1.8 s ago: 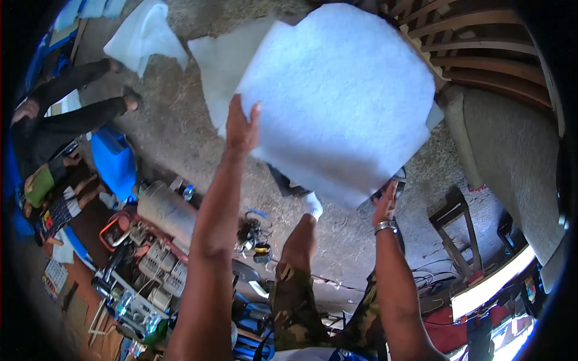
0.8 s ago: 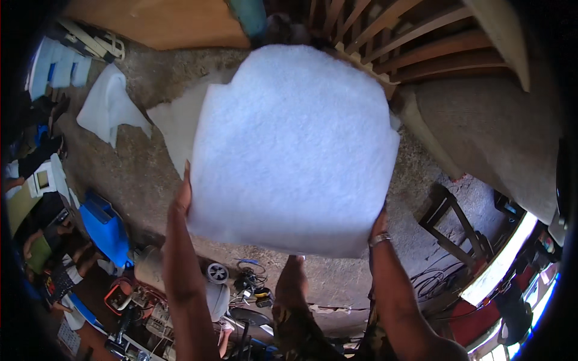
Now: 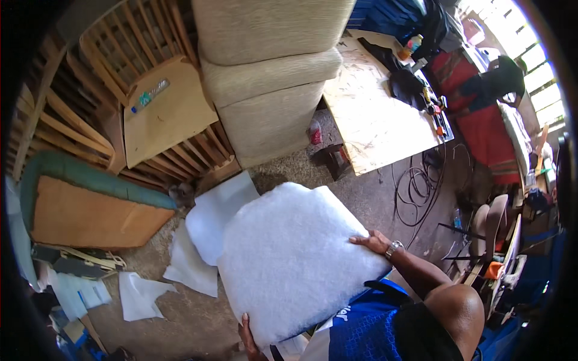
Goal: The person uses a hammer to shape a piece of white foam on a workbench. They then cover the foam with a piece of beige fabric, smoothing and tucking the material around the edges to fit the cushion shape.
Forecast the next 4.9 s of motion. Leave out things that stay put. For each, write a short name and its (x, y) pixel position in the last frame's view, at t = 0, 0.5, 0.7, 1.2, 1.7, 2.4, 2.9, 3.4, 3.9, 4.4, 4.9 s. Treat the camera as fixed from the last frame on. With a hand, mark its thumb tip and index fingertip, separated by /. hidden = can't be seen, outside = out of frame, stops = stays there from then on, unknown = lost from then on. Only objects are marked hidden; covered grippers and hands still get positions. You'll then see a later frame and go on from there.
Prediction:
blue foam cushion with white batting: (298, 262) (357, 215) (383, 200) (396, 138) (402, 126) (388, 131) (392, 132) (396, 132) (396, 141) stops
blue-handled claw hammer: hidden hidden hidden hidden hidden (427, 75) (405, 93) (460, 150) (429, 215) (443, 218) (439, 218)
black cloth: (402, 79) (402, 79) (402, 79) (402, 79) (402, 79) (395, 61) (381, 66) stops
left hand: (245, 317)/(250, 313) (285, 260)/(273, 257) (311, 235)/(298, 232) (349, 170)/(326, 164) (399, 107)/(391, 96) (394, 114)/(383, 104) unknown
right hand: (350, 239)/(356, 235) (416, 225)/(409, 220) (434, 213)/(427, 211) (430, 148)/(437, 142) (418, 137)/(417, 135) (403, 69)/(405, 54) (407, 105)/(408, 104) (454, 148)/(453, 149) (419, 219)/(413, 220) (437, 219)/(432, 217) (431, 217)/(427, 215)

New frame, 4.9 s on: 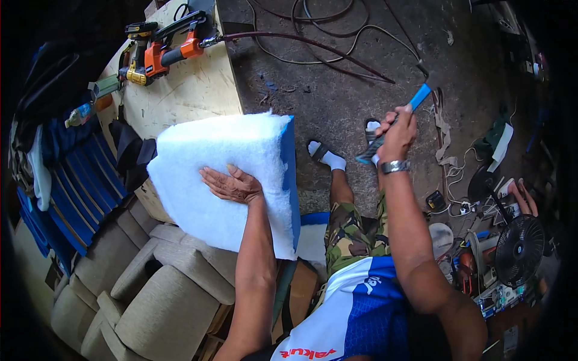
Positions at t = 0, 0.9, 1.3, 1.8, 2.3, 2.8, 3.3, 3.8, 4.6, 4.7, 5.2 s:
blue foam cushion with white batting: (228, 180) (226, 181) (224, 182) (221, 185) (217, 184) (216, 182) (215, 184) (219, 193) (240, 182) (247, 184) (250, 166)
blue-handled claw hammer: (405, 113) (356, 103) (334, 106) (311, 136) (311, 120) (273, 106) (274, 106) (329, 180) (315, 219) (329, 203) (375, 206)
left hand: (229, 166)/(205, 169) (223, 170)/(201, 173) (223, 170)/(201, 173) (225, 170)/(202, 173) (226, 169)/(202, 172) (227, 169)/(203, 172) (229, 167)/(205, 171) (230, 159)/(206, 164) (246, 226)/(224, 216) (261, 227)/(238, 213) (261, 178)/(235, 164)
right hand: (394, 110)/(384, 115) (342, 106)/(342, 119) (322, 114)/(327, 126) (322, 125)/(326, 137) (305, 125)/(316, 128) (269, 117)/(280, 113) (271, 114)/(282, 114) (322, 176)/(326, 176) (305, 210)/(307, 209) (313, 193)/(317, 193) (364, 191)/(358, 195)

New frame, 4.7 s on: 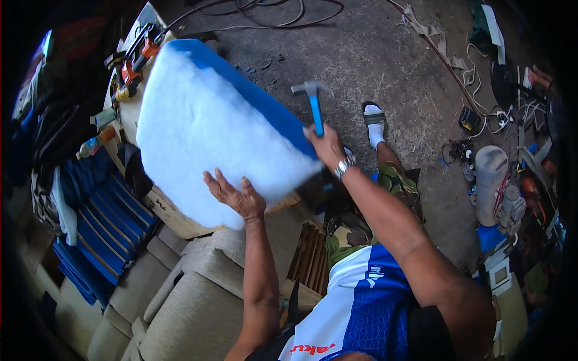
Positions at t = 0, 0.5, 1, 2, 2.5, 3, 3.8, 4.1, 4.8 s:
blue foam cushion with white batting: (219, 135) (202, 118) (199, 117) (204, 116) (206, 113) (194, 113) (209, 144) (203, 153) (202, 155)
blue-handled claw hammer: (319, 126) (350, 107) (344, 117) (314, 146) (305, 96) (329, 74) (347, 124) (354, 102) outside
left hand: (246, 179)/(217, 169) (226, 119)/(199, 116) (224, 121)/(197, 118) (225, 123)/(199, 118) (231, 124)/(202, 121) (239, 118)/(208, 115) (267, 162)/(239, 152) (268, 168)/(243, 156) (274, 151)/(247, 154)
right hand: (305, 131)/(312, 133) (355, 98)/(354, 110) (353, 108)/(349, 124) (322, 141)/(320, 152) (295, 87)/(297, 98) (310, 83)/(318, 85) (338, 127)/(346, 125) (351, 111)/(355, 112) outside

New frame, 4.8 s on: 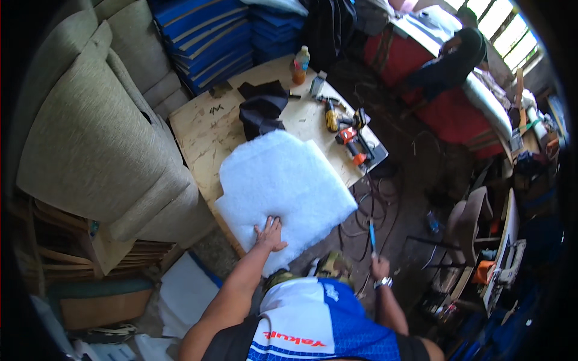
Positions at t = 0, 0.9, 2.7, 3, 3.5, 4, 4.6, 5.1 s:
blue-handled claw hammer: (373, 248) (317, 147) stops
left hand: (285, 246)/(276, 223) (298, 259)/(277, 242) (380, 263)/(374, 263) (381, 236)/(375, 242) (366, 150)/(362, 160) (373, 127)/(370, 130) (373, 23)/(374, 26) outside
right hand: (371, 253)/(375, 261) (365, 251)/(369, 254) (426, 216)/(423, 214) (432, 200)/(432, 202) (430, 183)/(430, 187) (424, 114)/(422, 117) (411, 105)/(410, 109) (400, 108)/(399, 112)

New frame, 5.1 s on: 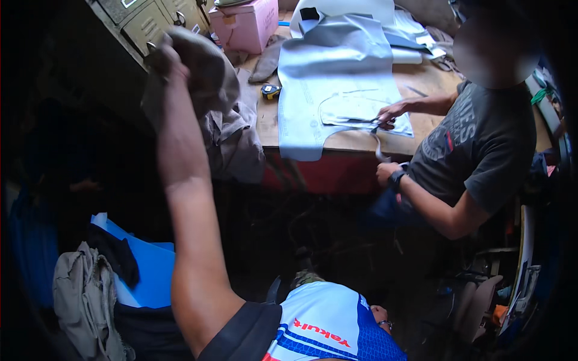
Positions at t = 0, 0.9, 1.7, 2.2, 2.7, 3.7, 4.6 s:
beige ribbed fabric cover: (194, 77) hidden (445, 340) (449, 355) outside hidden hidden
left hand: (165, 44)/(174, 42) (415, 292)/(410, 287) (439, 327)/(438, 322) (453, 357)/(454, 355) outside unknown
right hand: (371, 308)/(371, 308) (398, 339)/(393, 339) (372, 328)/(367, 325) (387, 356)/(381, 356) outside outside unknown

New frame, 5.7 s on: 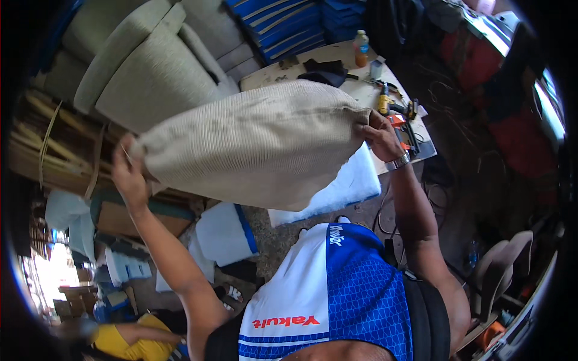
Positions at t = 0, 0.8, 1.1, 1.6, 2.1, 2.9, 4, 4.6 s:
beige ribbed fabric cover: (257, 144) (287, 179) (290, 177) (289, 179) (280, 172) (276, 117) (293, 114) (319, 184)
left hand: (136, 149)/(128, 137) (227, 200)/(222, 193) (238, 201)/(231, 198) (228, 200)/(225, 198) (211, 186)/(209, 184) (169, 193)/(173, 186) (201, 109)/(204, 106) (273, 218)/(275, 221)
right hand: (357, 129)/(352, 113) (372, 143)/(370, 135) (374, 138)/(368, 129) (378, 136)/(374, 130) (374, 126)/(375, 123) (418, 100)/(414, 90) (396, 66)/(390, 66) (390, 183)/(386, 185)

